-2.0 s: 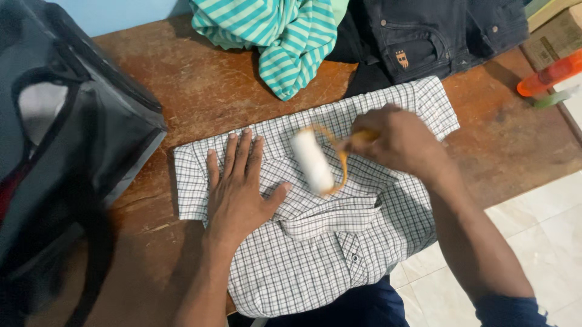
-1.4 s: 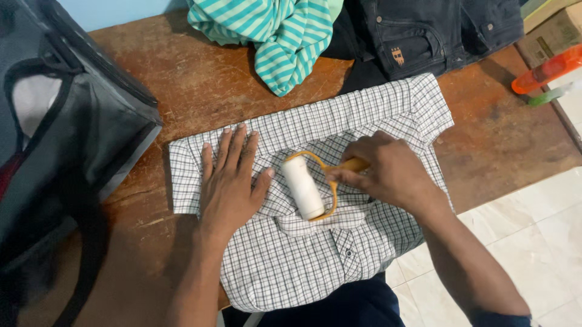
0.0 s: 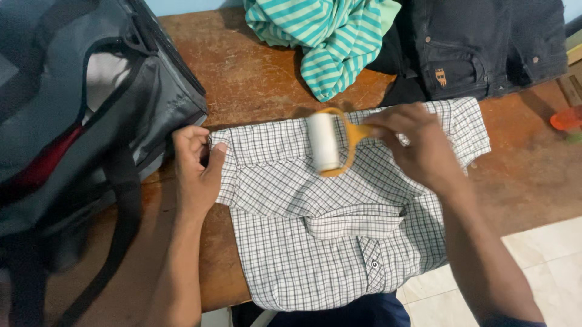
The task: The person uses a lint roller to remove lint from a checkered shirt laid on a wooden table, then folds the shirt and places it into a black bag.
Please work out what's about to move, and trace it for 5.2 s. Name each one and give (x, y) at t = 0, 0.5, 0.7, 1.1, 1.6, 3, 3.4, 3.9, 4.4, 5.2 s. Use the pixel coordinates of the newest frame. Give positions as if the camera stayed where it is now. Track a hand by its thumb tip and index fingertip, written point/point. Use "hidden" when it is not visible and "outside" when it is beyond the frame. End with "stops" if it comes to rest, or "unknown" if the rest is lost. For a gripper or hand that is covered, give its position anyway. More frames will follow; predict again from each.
lint roller with yellow handle: (340, 139) (333, 127) (302, 134) (302, 136) (304, 154) (255, 170) (251, 163) (264, 144) (306, 132) (410, 56)
left hand: (224, 144)/(208, 132) (216, 144)/(222, 139) (219, 146)/(220, 135) (228, 153)/(224, 133) (219, 174)/(223, 130) (184, 168)/(189, 126) (178, 157)/(188, 129) (189, 148)/(193, 137) (196, 147)/(194, 138) (233, 139)/(231, 123)
right hand: (372, 137)/(366, 125) (365, 118)/(357, 106) (339, 130)/(329, 119) (338, 134)/(326, 121) (343, 158)/(326, 144) (296, 175)/(282, 158) (291, 164)/(279, 148) (299, 139)/(290, 124) (343, 129)/(332, 110) (440, 77)/(433, 60)

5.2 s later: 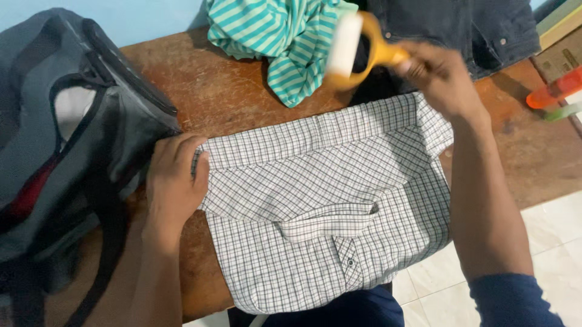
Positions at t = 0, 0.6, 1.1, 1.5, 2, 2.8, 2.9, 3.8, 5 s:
lint roller with yellow handle: (364, 51) (466, 64) stops
white checkered shirt: (323, 202) (332, 202) (317, 169) (314, 169) (315, 166) (310, 172) (309, 176) (308, 172) (313, 168)
left hand: (205, 154)/(201, 139) (230, 159)/(218, 135) (185, 79)/(182, 75) (215, 185)/(195, 190) (207, 219)/(214, 218) (229, 296)/(216, 238) (227, 313)/(222, 250) (238, 303)/(240, 283) (227, 308)/(230, 277)
right hand: (399, 67)/(391, 51) (402, 126)/(382, 97) (406, 61)/(404, 46) (382, 115)/(384, 91) (312, 215)/(301, 189) (372, 200)/(375, 174) (375, 205)/(376, 178) (436, 230)/(430, 221) (454, 241)/(443, 208)

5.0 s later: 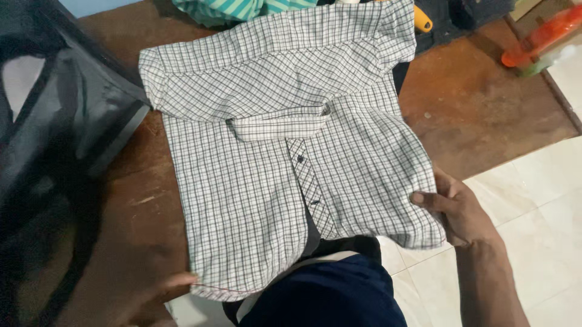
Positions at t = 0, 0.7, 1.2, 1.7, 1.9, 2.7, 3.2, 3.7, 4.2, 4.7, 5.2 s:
white checkered shirt: (286, 144) (284, 138) (293, 131) (289, 137) (284, 138) (292, 142) (286, 144) stops
left hand: (198, 278)/(202, 251) (362, 161)/(397, 150) (367, 152)/(388, 153) (374, 123)/(375, 91) (370, 123)/(371, 93) (335, 242)/(345, 229) (325, 250)/(339, 236) (337, 243)/(335, 239) (346, 256)/(346, 251) (315, 282)/(317, 275) (220, 125)/(222, 116)
right hand: (419, 198)/(409, 168) (400, 243)/(399, 211) (384, 224)/(399, 203) (429, 224)/(424, 239) (426, 248)/(421, 256) (416, 229)/(425, 235) (423, 222)/(425, 230) (426, 223)/(424, 228) (439, 222)/(433, 232) (438, 232)/(445, 228) (415, 126)/(412, 117)

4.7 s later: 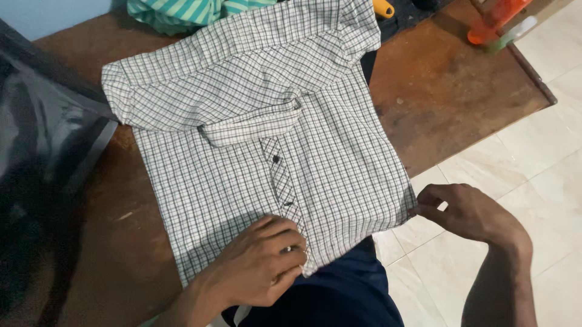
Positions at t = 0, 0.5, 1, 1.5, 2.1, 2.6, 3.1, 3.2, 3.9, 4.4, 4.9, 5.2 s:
lint roller with yellow handle: (383, 8) (383, 8) (383, 8) (383, 8) (383, 8) outside (295, 114) (320, 105) (335, 98) (362, 88) (361, 112) (306, 167)
white checkered shirt: (262, 140) (257, 140) (268, 151) (249, 128) (247, 117) stops
left hand: (298, 272)/(300, 265) (185, 127)/(186, 118) (155, 73)/(138, 38) (116, 47)/(88, 33) (273, 175)/(265, 133) (269, 177)/(262, 134) (269, 172)/(252, 130) (269, 172)/(252, 132) (271, 172)/(254, 131) (271, 171)/(254, 131) (272, 172)/(255, 132) (266, 168)/(256, 132)
right hand: (418, 209)/(425, 205) (381, 108)/(377, 99) (337, 14)/outside outside (374, 3)/outside outside (338, 110)/(311, 102) (365, 97)/(339, 86) (368, 86)/(349, 84) (397, 77)/(379, 66) (398, 100)/(377, 90) (353, 163)/(328, 150)

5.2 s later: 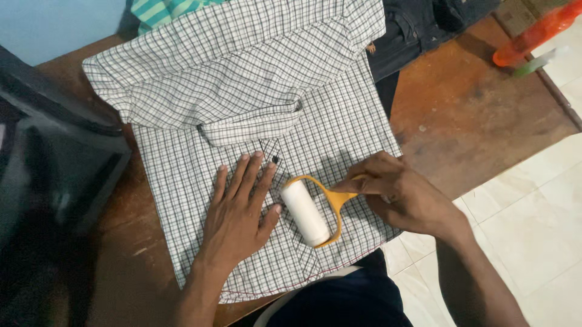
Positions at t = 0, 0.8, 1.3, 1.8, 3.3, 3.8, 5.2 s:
lint roller with yellow handle: (322, 206) (392, 196) (408, 202) (449, 189) (276, 179) (261, 217) (226, 173)
left hand: (280, 206)/(270, 166) (302, 229)/(295, 181) (304, 233)/(293, 179) (313, 233)/(305, 177) (231, 301)/(210, 261) outside/(244, 301) (158, 306)/(132, 274)
right hand: (372, 203)/(346, 189) (431, 202)/(414, 183) (452, 209)/(428, 183) (490, 186)/(465, 167) (308, 150)/(275, 154) (289, 179)/(264, 192) (243, 140)/(224, 150)

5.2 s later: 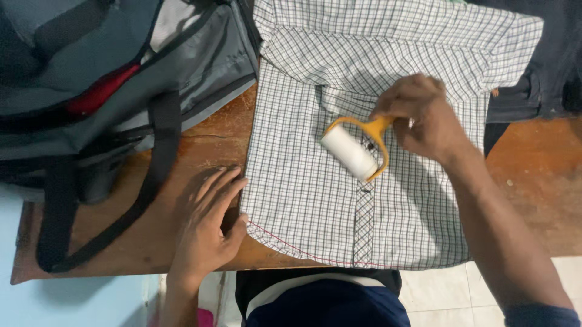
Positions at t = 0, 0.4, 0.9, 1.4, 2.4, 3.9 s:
lint roller with yellow handle: (364, 142) (327, 166) (299, 144) (270, 130) (298, 169) outside
left hand: (245, 216)/(244, 178) (244, 215)/(242, 179) (243, 215)/(241, 179) (226, 203)/(227, 176) (217, 197)/(218, 176) (247, 218)/(262, 202)
right hand: (387, 123)/(368, 122) (355, 148)/(334, 146) (332, 127)/(310, 119) (311, 113)/(289, 103) (322, 149)/(307, 153) (497, 256)/(505, 238)

